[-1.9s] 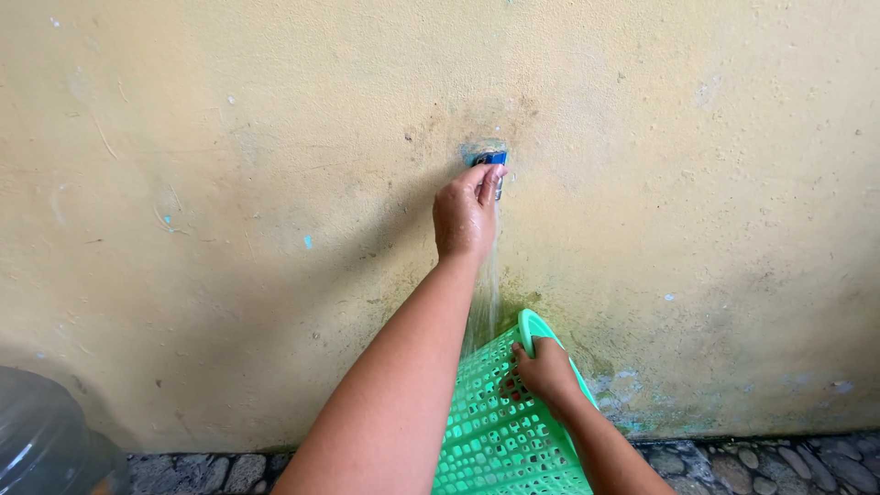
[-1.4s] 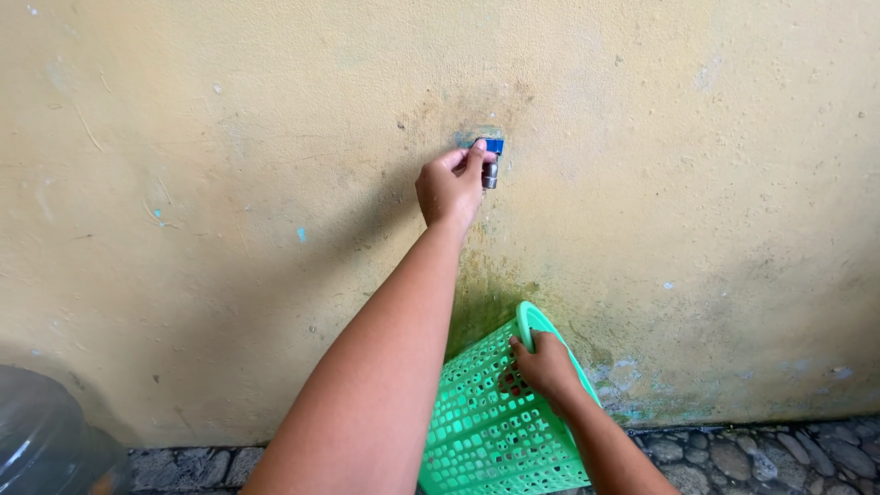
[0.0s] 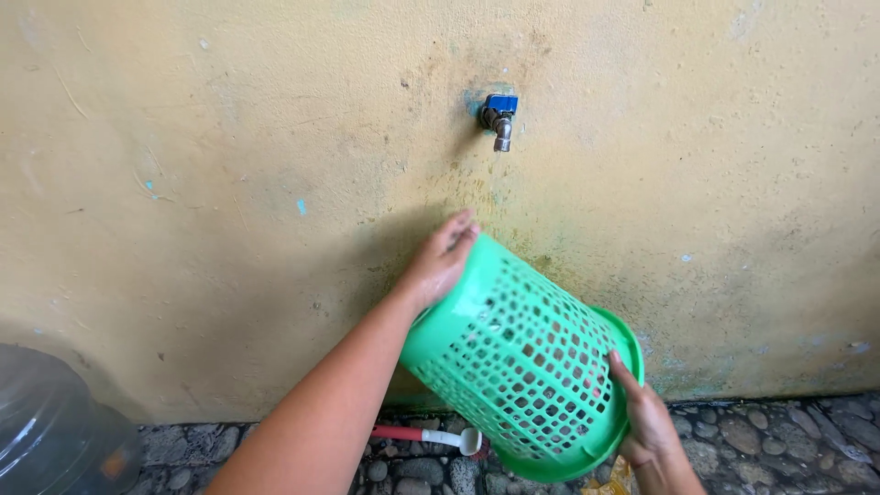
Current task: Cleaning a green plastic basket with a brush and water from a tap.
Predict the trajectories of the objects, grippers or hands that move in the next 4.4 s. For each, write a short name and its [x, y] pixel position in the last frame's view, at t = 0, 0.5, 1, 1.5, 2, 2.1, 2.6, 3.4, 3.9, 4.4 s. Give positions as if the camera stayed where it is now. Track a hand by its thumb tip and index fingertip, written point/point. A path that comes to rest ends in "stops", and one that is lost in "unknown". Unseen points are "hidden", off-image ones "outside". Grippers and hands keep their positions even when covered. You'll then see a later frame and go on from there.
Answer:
green plastic basket: [523, 360] [574, 379] [509, 382] [485, 404] [497, 392] [498, 392] [511, 387] [488, 386] [486, 371] [486, 386]
left hand: [485, 233]/[482, 213] [496, 111]/[483, 103] [493, 131]/[473, 117] [466, 318]/[447, 304] [462, 321]/[453, 294] [432, 309]/[420, 295] [466, 291]/[455, 320] [406, 370]/[411, 363] [407, 346]/[409, 344] [409, 355]/[411, 351]
right hand: [615, 356]/[594, 356] [533, 312]/[549, 327] [527, 313]/[532, 328] [560, 343]/[550, 350] [583, 351]/[568, 357] [584, 358]/[568, 362] [470, 399]/[467, 383] [520, 126]/[533, 92] [488, 120]/[494, 123] [502, 107]/[477, 102]

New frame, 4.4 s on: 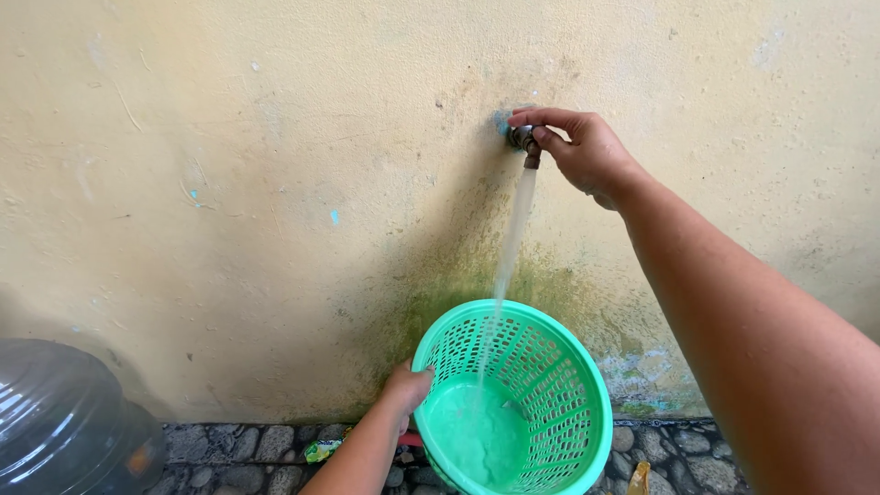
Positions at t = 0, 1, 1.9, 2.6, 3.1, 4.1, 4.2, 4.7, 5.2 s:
green plastic basket: [510, 400] [516, 409] [493, 468] [475, 494] outside [620, 492] [621, 490] [593, 484] outside
left hand: [433, 367]/[434, 363] [436, 367]/[439, 358] [400, 398]/[396, 395] [471, 463]/[433, 421] [501, 459]/[455, 422] [600, 452]/[564, 415] [598, 445]/[560, 408] [582, 453]/[537, 407] [568, 455]/[528, 422]
right hand: [536, 128]/[512, 124] [495, 380]/[508, 323] [594, 452]/[566, 455] [538, 450]/[514, 439] [556, 461]/[586, 446] [683, 464]/[682, 460] [682, 455]/[686, 454] [651, 461]/[655, 457] [642, 469]/[641, 468]

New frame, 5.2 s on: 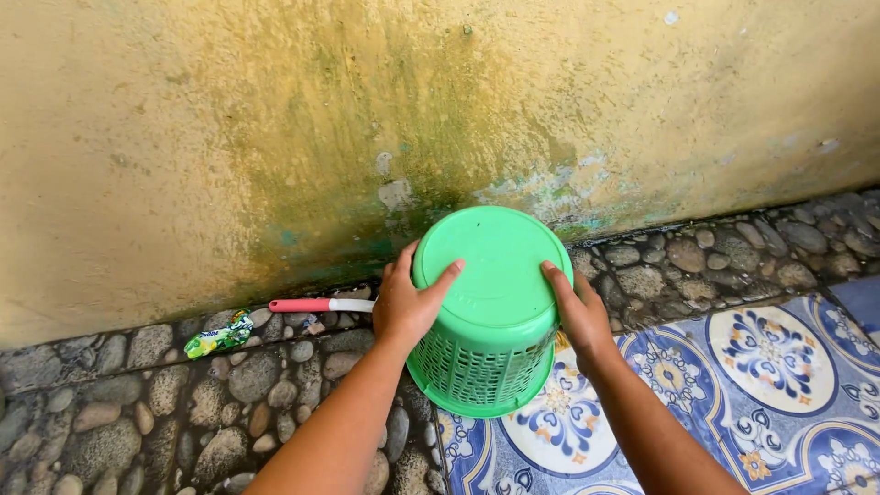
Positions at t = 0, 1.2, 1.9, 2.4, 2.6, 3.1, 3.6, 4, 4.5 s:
green plastic basket: [487, 311] [492, 313] [425, 298] [370, 220] [277, 167] [349, 282] [294, 312] [257, 301] [339, 275]
left hand: [463, 270]/[420, 244] [457, 255]/[427, 246] [319, 237]/[330, 252] [197, 96]/[243, 134] outside [311, 150]/[358, 159] [392, 272]/[380, 267] [379, 239]/[379, 241] [364, 203]/[376, 210]
right hand: [551, 270]/[554, 273] [561, 264]/[577, 268] [562, 274]/[532, 288] [539, 50]/[549, 19] outside [435, 193]/[431, 161] [412, 234]/[422, 222] [397, 223]/[410, 212] [455, 213]/[469, 203]

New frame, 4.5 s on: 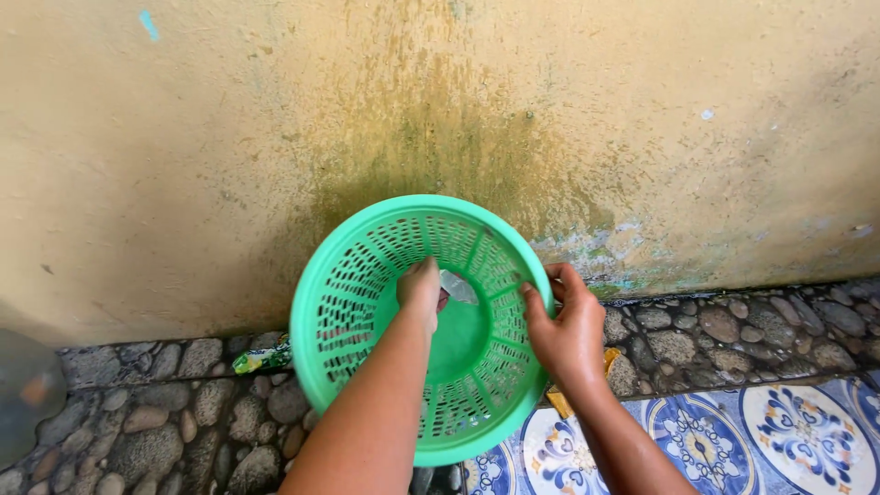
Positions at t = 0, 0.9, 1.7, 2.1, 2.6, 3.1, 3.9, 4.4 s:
green plastic basket: [424, 330] [472, 329] [427, 361] [448, 364] [455, 367] [460, 383] [489, 317] [461, 322]
small white scrap: [457, 287] [270, 425] stops
left hand: [429, 260]/[438, 267] [325, 234]/[310, 229] [393, 214]/[376, 204] [364, 292]/[370, 291] [359, 269]/[380, 267] [357, 274]/[375, 275] [412, 301]/[399, 283] [401, 274]/[409, 269]
right hand: [526, 286]/[538, 279] [569, 284]/[576, 283] [496, 331]/[486, 332] [551, 333]/[532, 348] [565, 362]/[547, 378] [534, 339]/[528, 347] [465, 400]/[463, 384] [458, 427]/[450, 421]

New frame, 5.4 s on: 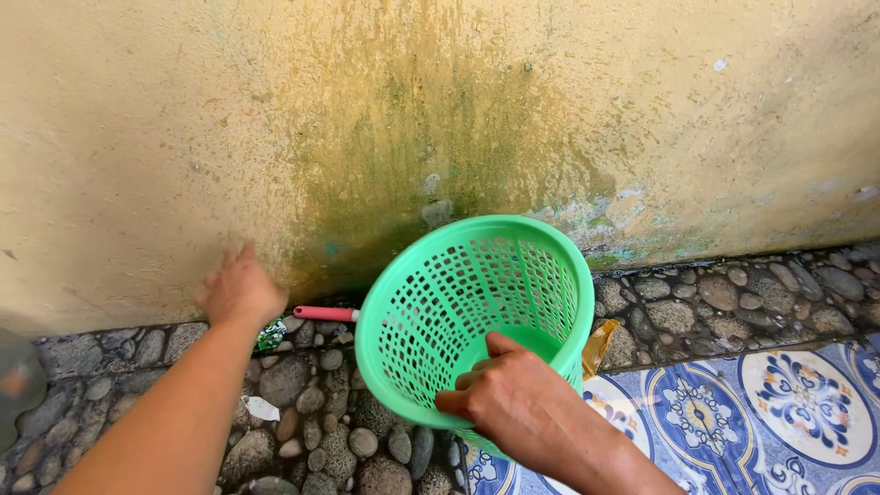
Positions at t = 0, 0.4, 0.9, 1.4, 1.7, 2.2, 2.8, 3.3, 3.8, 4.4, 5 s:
green plastic basket: [478, 327] [432, 346] [412, 359] [348, 379] [318, 392] [305, 354] [333, 354] [357, 358] [364, 340] stops
red and white scrub brush: [333, 313] [333, 313] [333, 313] [333, 313] [333, 313] [309, 266] [411, 286] [403, 255] [142, 211] [234, 229] [78, 264]
left hand: [273, 276]/[255, 239] [293, 248]/[261, 244] [355, 270]/[325, 246] [347, 403]/[395, 282] [371, 367]/[354, 310] [356, 323]/[331, 285] [357, 309]/[327, 281] [296, 300]/[285, 320] [335, 323]/[234, 264] [330, 334]/[264, 282] [331, 326]/[268, 276]
right hand: [468, 412]/[458, 409] [532, 273]/[530, 285] [525, 334]/[514, 340] [429, 303]/[430, 300] [431, 297]/[423, 301] [381, 329]/[371, 300] [476, 319]/[477, 316] [499, 291]/[500, 270] [449, 332]/[430, 302] [462, 311]/[449, 296] [413, 311]/[406, 299]

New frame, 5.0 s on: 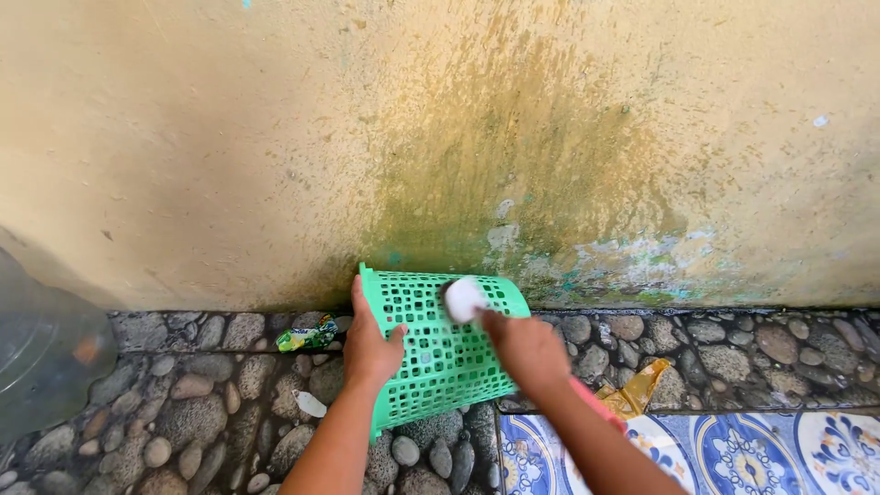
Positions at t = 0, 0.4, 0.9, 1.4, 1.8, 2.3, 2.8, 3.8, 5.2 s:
green plastic basket: [440, 346] [443, 343] [448, 339] [448, 339] [447, 333] stops
red and white scrub brush: [502, 334] [506, 319] [462, 357] [518, 305] [501, 307] [492, 318] [458, 309] [430, 325] [460, 301]
left hand: [404, 329]/[352, 276] [403, 328]/[349, 280] [403, 325]/[352, 281] [404, 326]/[362, 289] [407, 324]/[370, 301] [407, 323]/[368, 299] [408, 325]/[365, 276] [441, 332]/[438, 285] [423, 330]/[436, 275]
right hand: [484, 326]/[476, 312] [505, 335]/[502, 325] [495, 357]/[485, 345] [518, 312]/[513, 303] [517, 309]/[512, 297] [507, 320]/[501, 304] [460, 314]/[464, 279] [438, 358]/[441, 286] [477, 313]/[470, 291]

